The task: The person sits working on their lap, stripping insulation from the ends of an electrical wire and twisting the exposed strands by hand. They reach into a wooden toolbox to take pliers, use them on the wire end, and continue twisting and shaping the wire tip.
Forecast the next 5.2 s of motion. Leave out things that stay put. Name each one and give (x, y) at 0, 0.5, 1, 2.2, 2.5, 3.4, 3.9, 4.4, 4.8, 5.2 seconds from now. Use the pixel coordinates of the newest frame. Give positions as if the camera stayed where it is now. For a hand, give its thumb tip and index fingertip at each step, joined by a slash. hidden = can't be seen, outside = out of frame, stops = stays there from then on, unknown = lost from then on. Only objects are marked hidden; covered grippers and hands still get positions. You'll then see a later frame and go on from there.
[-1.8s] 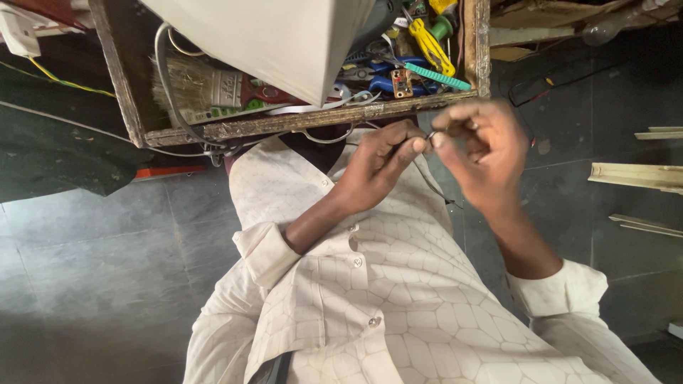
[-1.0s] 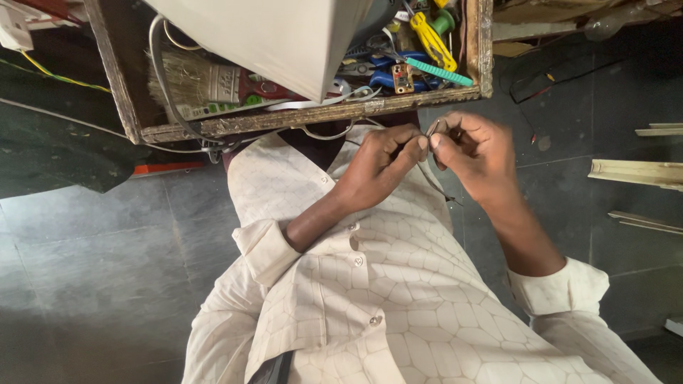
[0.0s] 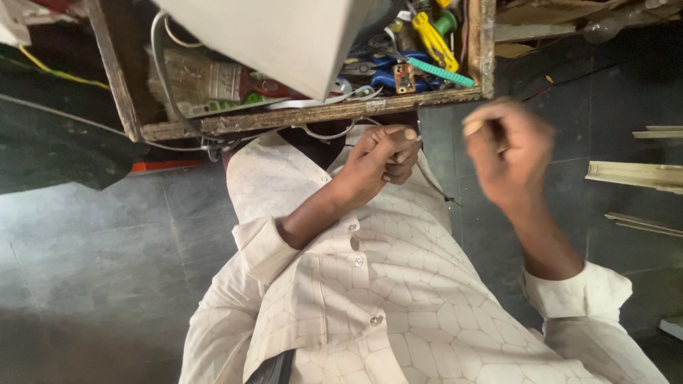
left hand: (410, 138)/(394, 161) (410, 134)/(401, 162) (417, 138)/(406, 166) (406, 130)/(388, 163) (415, 135)/(423, 149) (417, 134)/(422, 147) (420, 136)/(426, 140) (422, 135)/(425, 141) (418, 133)/(419, 145) (416, 134)/(409, 147)
right hand: (466, 122)/(466, 120) (431, 146)/(429, 137) (427, 148)/(428, 140) (430, 143)/(435, 127) (440, 128)/(459, 123) (430, 133)/(446, 105) (434, 132)/(451, 105) (433, 131)/(451, 104) (432, 130)/(455, 109) (421, 138)/(449, 131)

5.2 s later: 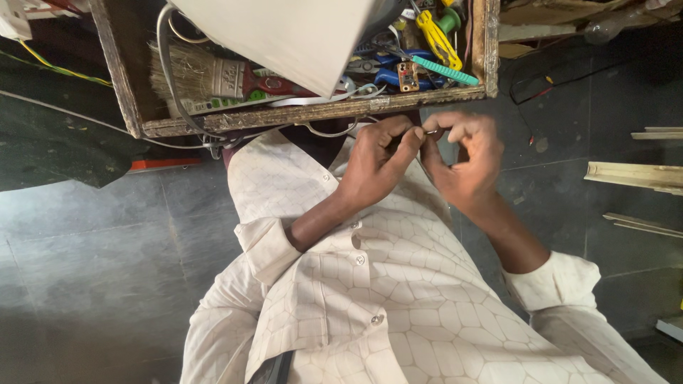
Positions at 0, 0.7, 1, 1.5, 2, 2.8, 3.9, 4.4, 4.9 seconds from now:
thin electrical wire: (427, 132) (427, 142) (424, 140) (435, 132) (429, 131) (438, 151) (432, 171) (432, 149) (436, 152)
left hand: (419, 133)/(411, 146) (424, 143)/(414, 161) (414, 143)/(405, 161) (430, 142)/(428, 144) (423, 132)/(427, 135) (435, 151)/(427, 161) (427, 167)/(411, 179) (428, 152)/(431, 140) (431, 158)/(432, 150)
right hand: (423, 137)/(452, 130) (423, 143)/(443, 148) (520, 90)/(529, 83) (451, 137)/(456, 111) (436, 142)/(438, 134) (443, 150)/(447, 144) (609, 109)/(614, 108) (444, 162)/(449, 147) (450, 156)/(449, 155)

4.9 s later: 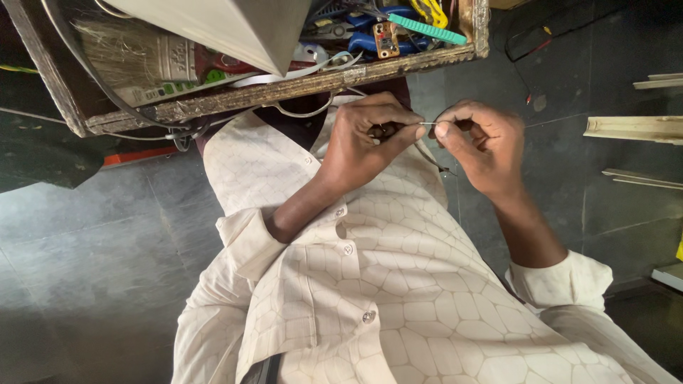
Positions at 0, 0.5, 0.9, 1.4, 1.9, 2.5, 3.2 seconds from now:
right hand: (441, 128)/(440, 126) (435, 131)/(436, 118) (467, 109)/(460, 113) (445, 116)/(446, 111) (439, 124)/(440, 115) (443, 122)/(447, 114) (432, 126)/(434, 117)

